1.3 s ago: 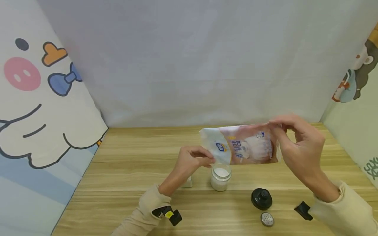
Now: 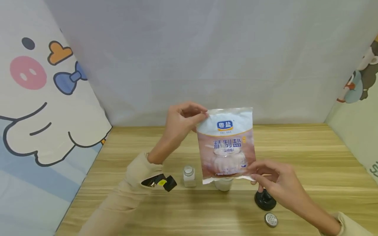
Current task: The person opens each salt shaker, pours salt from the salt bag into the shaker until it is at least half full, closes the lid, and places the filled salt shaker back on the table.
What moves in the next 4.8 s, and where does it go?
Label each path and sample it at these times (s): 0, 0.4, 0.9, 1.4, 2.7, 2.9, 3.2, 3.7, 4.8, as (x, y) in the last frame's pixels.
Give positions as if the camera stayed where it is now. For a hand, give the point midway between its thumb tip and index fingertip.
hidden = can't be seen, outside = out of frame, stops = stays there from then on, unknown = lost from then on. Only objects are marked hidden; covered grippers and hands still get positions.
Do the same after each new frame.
pink and white salt bag: (227, 144) (217, 134) (212, 128) (206, 135) (203, 146) stops
left hand: (203, 114) (198, 104) (195, 106) (192, 126) (187, 134) (187, 140) (189, 153) (188, 163) (188, 171)
right hand: (244, 169) (235, 158) (229, 147) (219, 148) (226, 154) (231, 158) (239, 163) (254, 187) (258, 216)

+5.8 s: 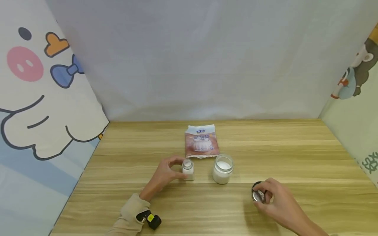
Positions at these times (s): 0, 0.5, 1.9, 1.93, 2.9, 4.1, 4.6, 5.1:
small perforated metal shaker lid: (258, 195) (249, 187) (197, 162) (195, 161) (188, 163) stops
right hand: (247, 193) (239, 184) (191, 162) (189, 162) (183, 162) stops

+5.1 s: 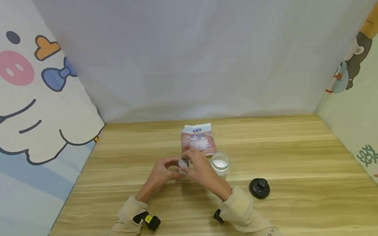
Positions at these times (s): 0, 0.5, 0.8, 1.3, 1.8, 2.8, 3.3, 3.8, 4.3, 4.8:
left hand: (183, 165) (183, 165) (183, 165) (182, 165) (183, 165) (185, 161) (192, 156) (205, 157) (214, 159) (216, 160)
right hand: (179, 160) (178, 161) (178, 160) (179, 160) (179, 160) (182, 163) (192, 166) (210, 168) (231, 169) (249, 173)

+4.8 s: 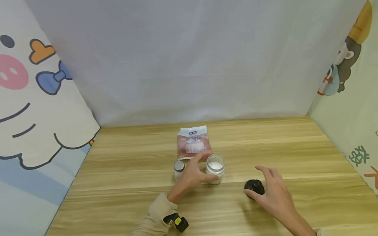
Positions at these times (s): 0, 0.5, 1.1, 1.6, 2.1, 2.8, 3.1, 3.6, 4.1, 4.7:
black round lid with knob: (255, 188) (254, 188) (251, 185) (248, 177) (234, 163) (213, 161) (213, 162) (213, 162) (215, 161) hidden
right hand: (243, 175) (244, 183) (241, 181) (238, 174) (226, 162) (208, 161) (207, 162) (206, 160) (209, 160) unknown

